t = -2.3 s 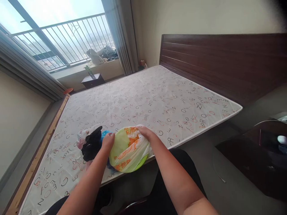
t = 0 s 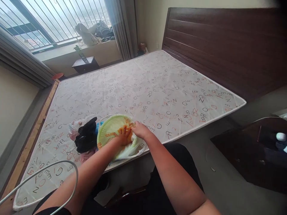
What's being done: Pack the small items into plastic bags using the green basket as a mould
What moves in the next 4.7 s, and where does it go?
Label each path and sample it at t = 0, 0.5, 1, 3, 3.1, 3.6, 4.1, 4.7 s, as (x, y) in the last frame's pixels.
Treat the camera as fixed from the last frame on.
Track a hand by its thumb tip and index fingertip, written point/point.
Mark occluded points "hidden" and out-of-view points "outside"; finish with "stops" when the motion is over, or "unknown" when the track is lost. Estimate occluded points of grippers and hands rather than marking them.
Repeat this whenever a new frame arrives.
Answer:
white plastic bag with orange print: (122, 139) (120, 140) (122, 139) (126, 148) (128, 151) (120, 147) (124, 148) (125, 149)
green plastic basket: (117, 138) (116, 139) (118, 138) (125, 150) (125, 149) (121, 151) stops
crumpled black plastic bag: (87, 136) (87, 136) (87, 136) (60, 140) (87, 150) (109, 157) (106, 160) (103, 164)

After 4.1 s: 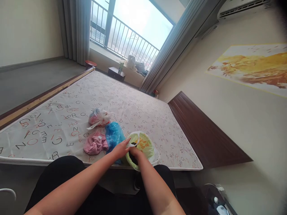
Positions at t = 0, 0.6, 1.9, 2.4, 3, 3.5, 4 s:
green plastic basket: (140, 151) (141, 151) (139, 150) (139, 150) (139, 150) (138, 148) (135, 146)
left hand: (129, 147)/(131, 138) (130, 146)/(131, 137) (128, 145)/(129, 136) (129, 145)/(130, 136) (129, 143)/(130, 139) (129, 141)/(129, 137) (125, 140)/(125, 134)

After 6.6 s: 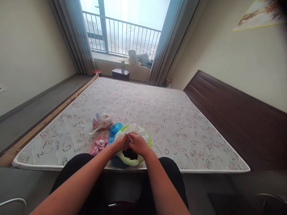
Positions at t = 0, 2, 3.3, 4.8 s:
left hand: (128, 133)/(129, 146) (128, 130)/(137, 127) (135, 140)/(139, 141) (134, 135)/(135, 133)
right hand: (130, 141)/(126, 139) (143, 127)/(140, 132) (145, 127)/(145, 127) (134, 131)/(134, 136)

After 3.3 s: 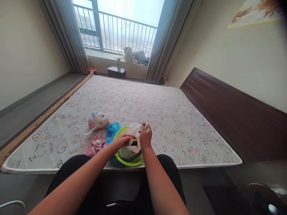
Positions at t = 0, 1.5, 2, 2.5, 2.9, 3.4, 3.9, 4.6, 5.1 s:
left hand: (132, 139)/(136, 139) (131, 134)/(133, 132) (133, 136)/(134, 134) (131, 135)/(133, 135) (132, 135)/(132, 138) unknown
right hand: (143, 126)/(142, 125) (131, 130)/(131, 135) (130, 130)/(130, 134) (128, 132)/(129, 137) (130, 130)/(130, 136) (131, 131)/(130, 135) (129, 132)/(130, 136) (131, 131)/(131, 135) (131, 132)/(132, 136)

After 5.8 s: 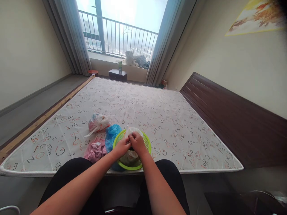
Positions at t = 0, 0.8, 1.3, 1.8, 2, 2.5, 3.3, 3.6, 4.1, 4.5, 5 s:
left hand: (133, 141)/(134, 141) (133, 142)/(133, 142) (134, 142)/(134, 142) (134, 141)/(135, 142) (134, 142)/(135, 143) (134, 146)/(136, 147) (134, 140)/(134, 142) (131, 135)/(130, 136) (132, 136)/(131, 137) (133, 139)/(132, 140) (132, 139)/(132, 141)
right hand: (131, 135)/(132, 140) (133, 132)/(130, 133) (130, 134)/(126, 134) (134, 136)/(131, 130) (133, 139)/(129, 132) (131, 138)/(131, 130) (140, 129)/(140, 131) (141, 129)/(143, 130) (131, 136)/(131, 129) (131, 137)/(130, 137) (132, 137)/(133, 139)

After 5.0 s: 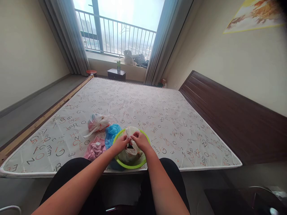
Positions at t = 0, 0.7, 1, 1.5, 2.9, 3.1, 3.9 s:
left hand: (132, 138)/(132, 140) (130, 137)/(130, 139) (130, 138)/(129, 140) (131, 140)/(130, 141) (130, 141)/(131, 141) (130, 139)/(130, 140) (128, 134)/(126, 135)
right hand: (131, 137)/(133, 138) (130, 139)/(131, 140) (130, 139)/(131, 141) (130, 141)/(131, 142) (130, 143)/(128, 143) (130, 141)/(128, 142) (126, 143)/(125, 141)

